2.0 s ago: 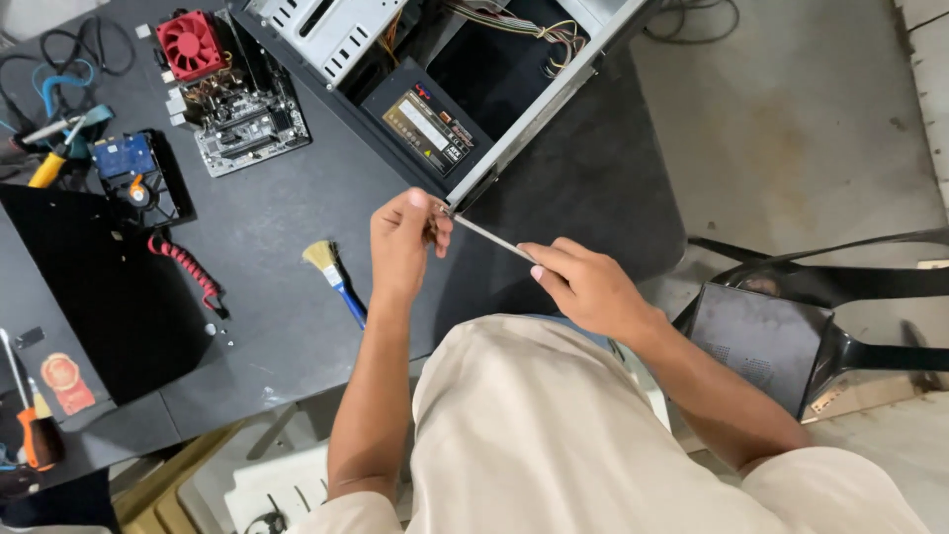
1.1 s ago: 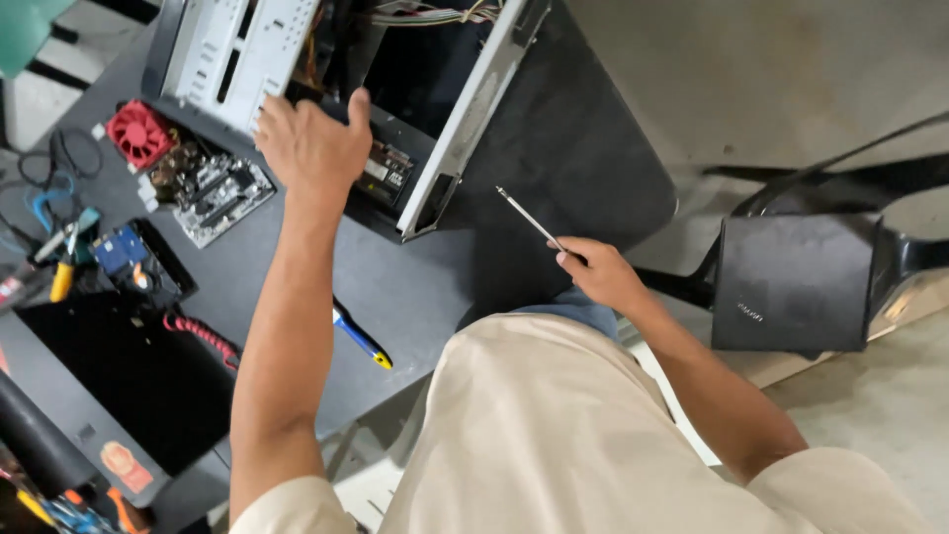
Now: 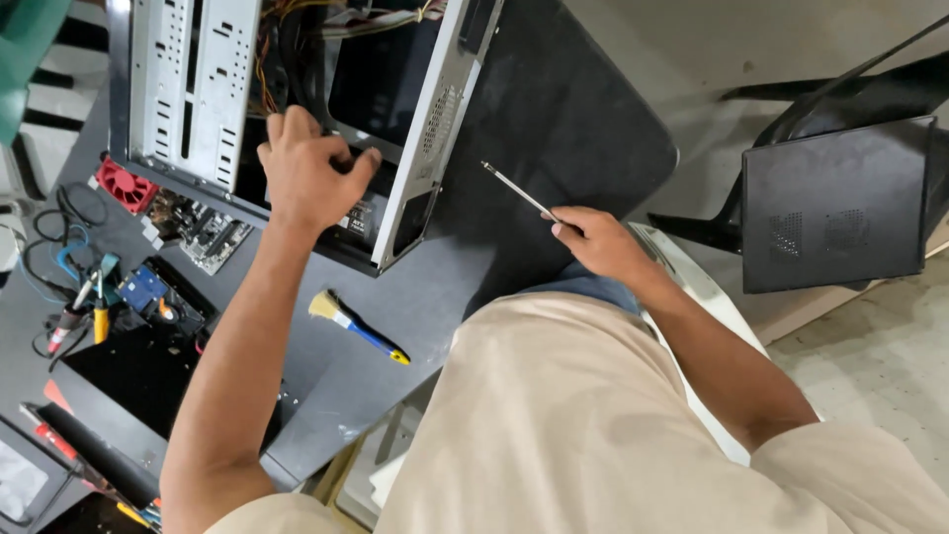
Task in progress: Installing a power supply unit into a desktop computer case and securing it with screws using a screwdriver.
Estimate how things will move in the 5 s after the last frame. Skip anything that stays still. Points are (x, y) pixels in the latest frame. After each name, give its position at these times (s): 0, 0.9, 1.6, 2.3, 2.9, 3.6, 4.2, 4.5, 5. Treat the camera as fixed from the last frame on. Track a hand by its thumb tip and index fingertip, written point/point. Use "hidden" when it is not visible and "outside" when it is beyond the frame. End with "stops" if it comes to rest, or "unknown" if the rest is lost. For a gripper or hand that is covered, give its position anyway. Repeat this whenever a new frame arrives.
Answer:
long screwdriver with orange and black handle: (560, 221) (555, 232) (573, 232) (396, 77) (396, 77) (436, 140) (501, 171) (501, 194) (550, 221)
black power supply unit: (344, 200) (337, 212) (320, 212) stops
small silver screw: (485, 165) (470, 190) (476, 214) hidden hidden (320, 239) (367, 271) (367, 278) (454, 208)
left hand: (367, 157)/(340, 175) (305, 150)/(301, 145) (369, 170)/(382, 162) (354, 280)/(376, 298) (371, 291)/(395, 307) (330, 241)/(316, 235) (359, 264)/(357, 288) (358, 268)/(358, 300) (401, 289)/(380, 269)
right hand: (551, 227)/(545, 208) (548, 233)/(540, 220) (563, 240)/(546, 227) (389, 99)/(410, 109) (393, 96)/(405, 109) (432, 154)/(421, 162) (494, 197)/(470, 185) (518, 176)/(476, 202) (550, 231)/(534, 221)

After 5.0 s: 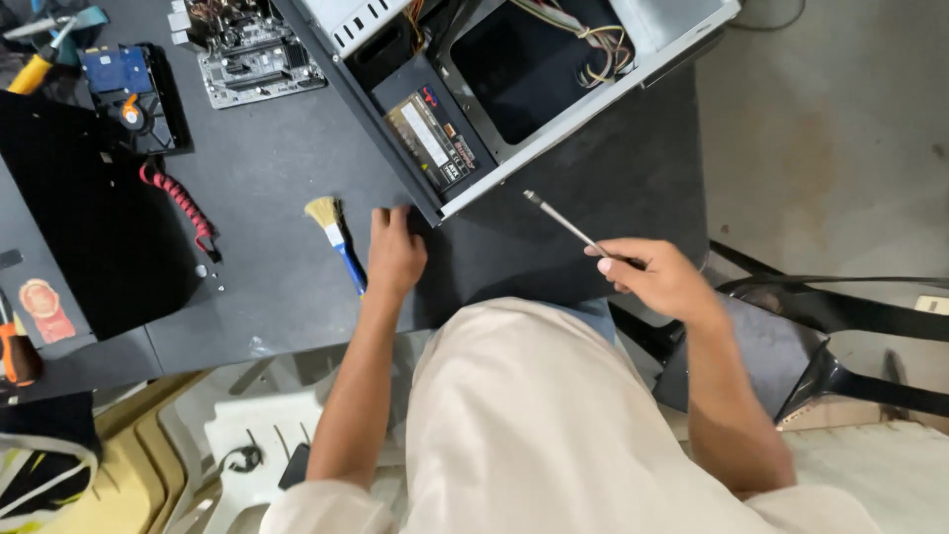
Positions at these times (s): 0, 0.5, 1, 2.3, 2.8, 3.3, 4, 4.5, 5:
long screwdriver with orange and black handle: (607, 255) (614, 265) (601, 276) (618, 312) (613, 319) (610, 327) (607, 336) stops
open desktop computer case: (489, 52) (489, 52) (489, 52) (472, 42) (483, 68) (496, 89) (529, 108) stops
black power supply unit: (430, 133) (430, 133) (433, 138) (445, 197) (446, 219) (441, 256) (452, 272) stops
small silver screw: (529, 194) (566, 192) (563, 201) (572, 240) (570, 245) (565, 251) (552, 275) stops
left hand: (412, 235)/(404, 205) (340, 105)/(335, 98) (459, 92)/(402, 41) (471, 139)/(446, 146) (496, 185)/(463, 164) (525, 242)/(487, 214) (522, 260)/(502, 238) (521, 256)/(499, 235) (514, 255)/(495, 235)
right hand: (603, 263)/(591, 247) (608, 270)/(598, 260) (596, 281)/(583, 272) (608, 308)/(600, 295) (608, 314)/(597, 301) (602, 323)/(594, 312) (601, 334)/(593, 330) stops

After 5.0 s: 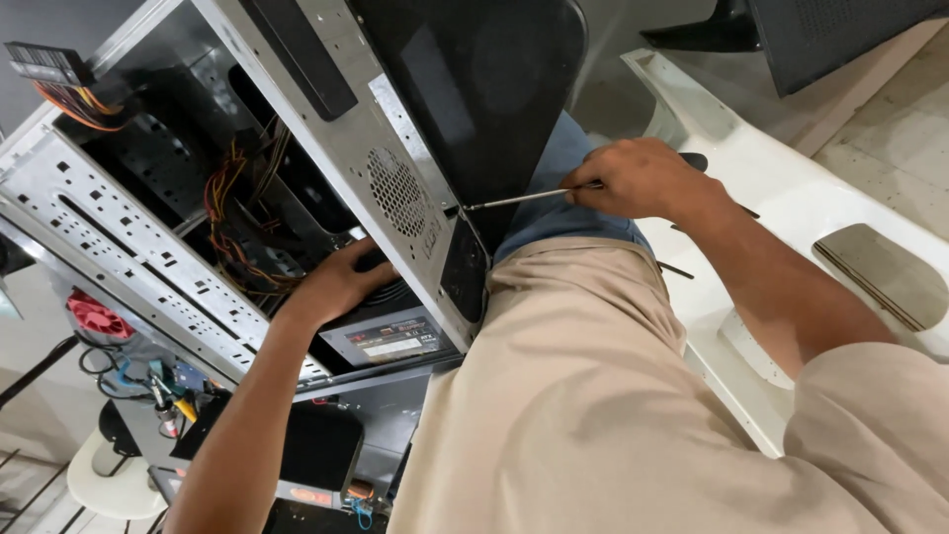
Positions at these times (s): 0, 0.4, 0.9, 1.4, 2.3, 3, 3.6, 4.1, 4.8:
left hand: (397, 268)/(388, 248) (403, 265)/(391, 245) (401, 264)/(391, 247) (399, 265)/(388, 247) (404, 262)/(391, 241) (400, 261)/(390, 245) (401, 256)/(390, 247) stops
right hand: (570, 195)/(565, 192) (571, 195)/(565, 194) (571, 193)/(568, 195) (565, 190)/(565, 192) (565, 186)/(572, 192) (566, 183)/(580, 192) (563, 179)/(572, 188) (562, 183)/(570, 188) (546, 182)/(546, 174)

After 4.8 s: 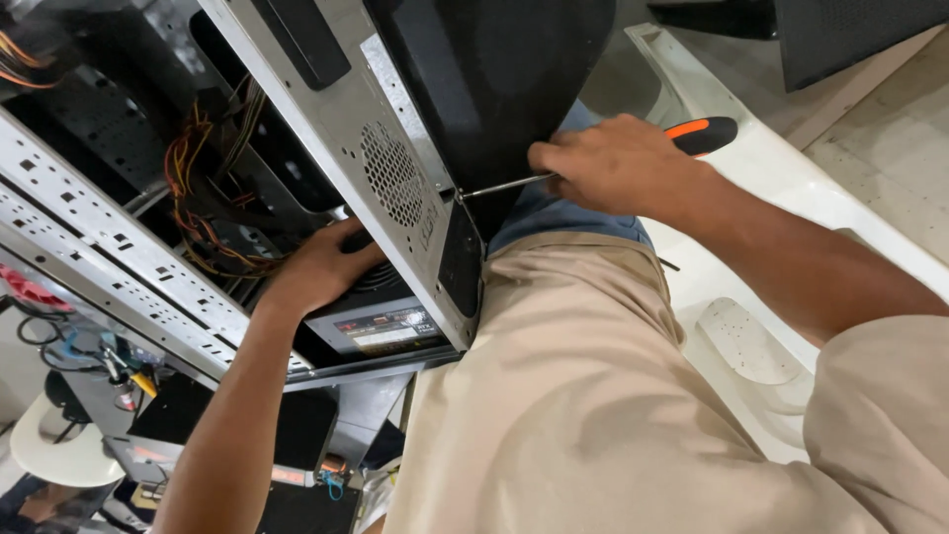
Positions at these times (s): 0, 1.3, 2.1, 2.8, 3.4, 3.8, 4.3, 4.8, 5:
long screwdriver with orange and black handle: (587, 168) (570, 175) (566, 163) (582, 164) (609, 136) (575, 113) (495, 150) (449, 260) (432, 286)
open desktop computer case: (222, 171) (219, 212) (198, 222) (196, 226) (169, 325) (157, 294) (45, 268) stops
black power supply unit: (377, 314) (379, 305) (379, 302) (381, 298) (375, 336) (227, 256) (163, 237) stops
small silver screw: hidden hidden hidden hidden hidden (280, 400) (333, 309) (337, 318) (339, 323)
left hand: (395, 245)/(378, 228) (392, 246)/(375, 223) (388, 248)/(372, 224) (389, 245)/(373, 223) (367, 379)/(323, 337) (189, 305)/(154, 278) (349, 299)/(324, 293) (341, 288)/(351, 277) (336, 309)/(358, 308)
right hand: (550, 177)/(550, 169) (493, 196)/(509, 199) (479, 196)/(486, 192) (464, 193)/(477, 194) (551, 1)/(528, 35) outside (500, 158)/(484, 163) (446, 267)/(423, 252) (435, 294)/(408, 281)

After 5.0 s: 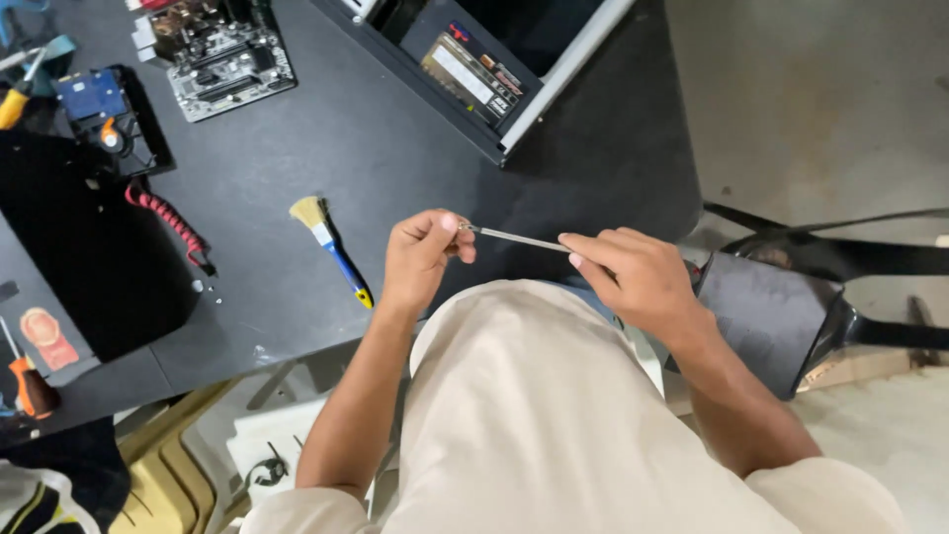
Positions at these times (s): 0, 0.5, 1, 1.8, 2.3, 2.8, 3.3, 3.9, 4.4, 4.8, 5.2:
long screwdriver with orange and black handle: (580, 251) (613, 252) (607, 262) (601, 239) (595, 228) (592, 225) (596, 223) (598, 229) (589, 235) (587, 227) (585, 223)
small silver screw: (466, 225) (486, 233) (511, 212) (532, 172) (526, 158) (518, 157) (521, 154) (519, 157) (514, 158) stops
left hand: (454, 219)/(465, 233) (474, 225)/(472, 247) (482, 180)/(477, 201) (450, 43)/outside (451, 46)/(435, 15) (451, 48)/(434, 28) (455, 48)/(436, 35) (453, 47)/(434, 36) (451, 47)/(434, 37) (449, 43)/(435, 40) (443, 41)/(434, 40)
right hand: (580, 256)/(561, 238) (602, 253)/(579, 239) (609, 263)/(590, 246) (598, 242)/(587, 228) (593, 228)/(581, 221) (591, 224)/(580, 218) (594, 223)/(582, 215) (589, 229)/(591, 223) (576, 228)/(588, 234) (571, 220)/(581, 223) (561, 206)/(569, 219)

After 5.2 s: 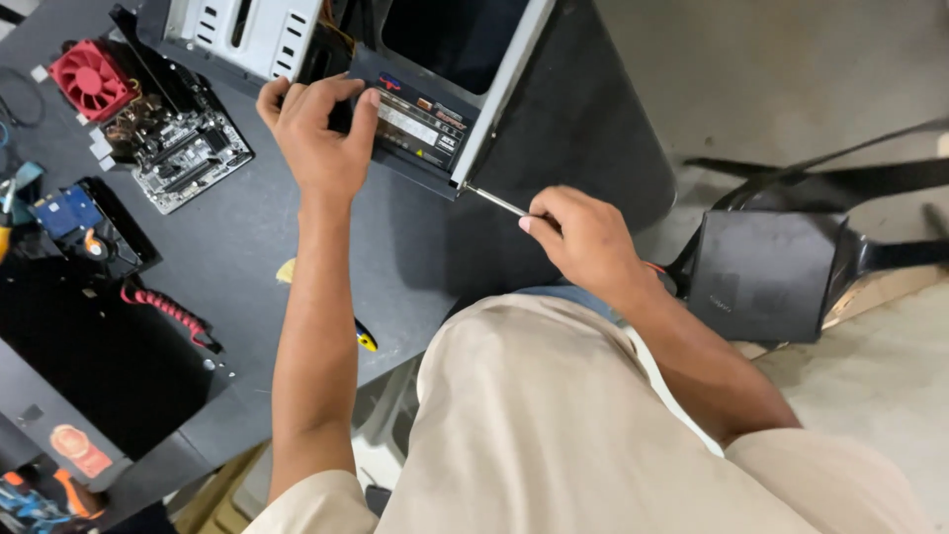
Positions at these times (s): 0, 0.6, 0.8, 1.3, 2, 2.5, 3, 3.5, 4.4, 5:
long screwdriver with orange and black handle: (558, 231) (560, 228) (562, 230) (563, 235) (568, 233) (596, 246) (563, 220) (628, 211) (294, 321) (253, 358)
open desktop computer case: (371, 47) (371, 47) (371, 47) (371, 47) (371, 47) outside (372, 76) (365, 101) stops
black power supply unit: (411, 117) (411, 119) (410, 122) (412, 122) (398, 125) (360, 168) (327, 204) (303, 250) stops
bundle of multicoloured power cables: hidden (302, 36) (302, 36) (302, 36) (302, 36) (302, 36) (302, 36) (302, 36) (415, 71) (396, 100)
left hand: (374, 95)/(366, 93) (365, 88)/(366, 96) (361, 88)/(364, 96) (351, 91)/(365, 101) (347, 97)/(358, 109) (488, 116)/(437, 60) (442, 234)/(432, 214) (574, 310)/(568, 236) (328, 344)/(305, 352) (360, 168)/(340, 149)
right hand: (530, 220)/(540, 230) (508, 213)/(523, 217) (504, 201)/(520, 220) (491, 194)/(507, 214) (479, 195)/(504, 213) (583, 145)/(564, 161) (630, 164)/(622, 166) (746, 50)/(715, 66) (457, 100)/(464, 73) (487, 102)/(478, 71)

